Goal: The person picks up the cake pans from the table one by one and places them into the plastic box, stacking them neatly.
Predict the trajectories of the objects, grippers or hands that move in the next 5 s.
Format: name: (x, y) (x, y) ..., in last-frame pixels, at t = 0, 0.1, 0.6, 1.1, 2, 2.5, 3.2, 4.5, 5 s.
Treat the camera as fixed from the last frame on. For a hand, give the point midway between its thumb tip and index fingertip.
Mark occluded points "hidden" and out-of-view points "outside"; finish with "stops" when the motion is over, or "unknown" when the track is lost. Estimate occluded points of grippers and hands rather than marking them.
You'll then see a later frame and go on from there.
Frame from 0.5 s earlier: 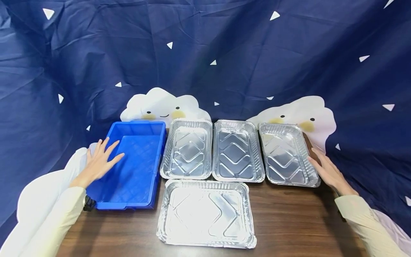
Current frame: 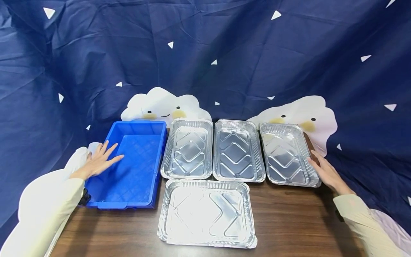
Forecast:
aluminum foil cake pan: (289, 154) (289, 154) (289, 154) (289, 154) (291, 155) (290, 151) (258, 144) (160, 148) (139, 155)
right hand: (314, 154) (314, 155) (314, 155) (317, 161) (319, 162) (320, 158) (287, 149) (193, 147) (170, 153)

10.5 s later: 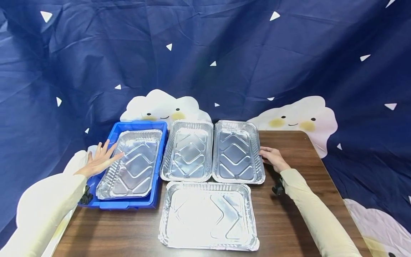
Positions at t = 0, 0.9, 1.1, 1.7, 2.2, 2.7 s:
aluminum foil cake pan: (238, 152) (241, 150) (243, 149) (251, 146) (248, 145) hidden
right hand: (263, 150) (268, 146) (271, 145) (279, 141) (276, 140) unknown

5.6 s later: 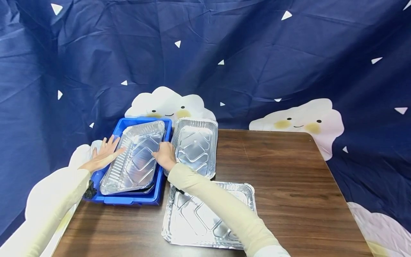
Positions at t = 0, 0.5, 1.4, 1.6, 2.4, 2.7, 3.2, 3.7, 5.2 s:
right hand: (160, 153) (161, 155) (163, 151) (162, 153) (170, 147) (187, 145) (213, 142) (222, 145) (224, 140)

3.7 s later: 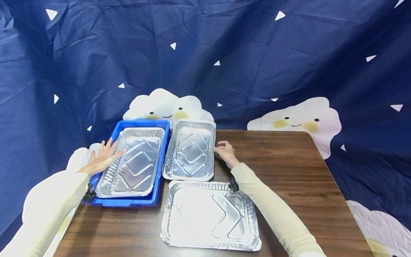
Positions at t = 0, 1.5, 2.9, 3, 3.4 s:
aluminum foil cake pan: (191, 151) (193, 146) (158, 147) (154, 148) hidden
right hand: (220, 146) (222, 141) (188, 135) (184, 136) unknown

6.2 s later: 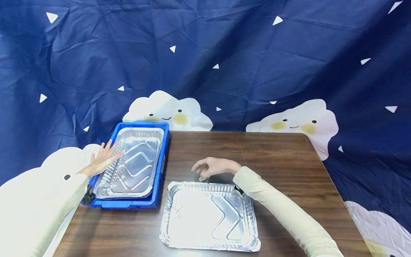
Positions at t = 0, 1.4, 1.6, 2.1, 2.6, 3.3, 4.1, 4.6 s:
aluminum foil cake pan: (209, 216) (209, 217) (209, 217) (208, 216) (204, 209) (195, 195) (169, 156) (152, 154)
right hand: (201, 175) (211, 185) (212, 186) (212, 182) (213, 176) (216, 165) (199, 142) (179, 142)

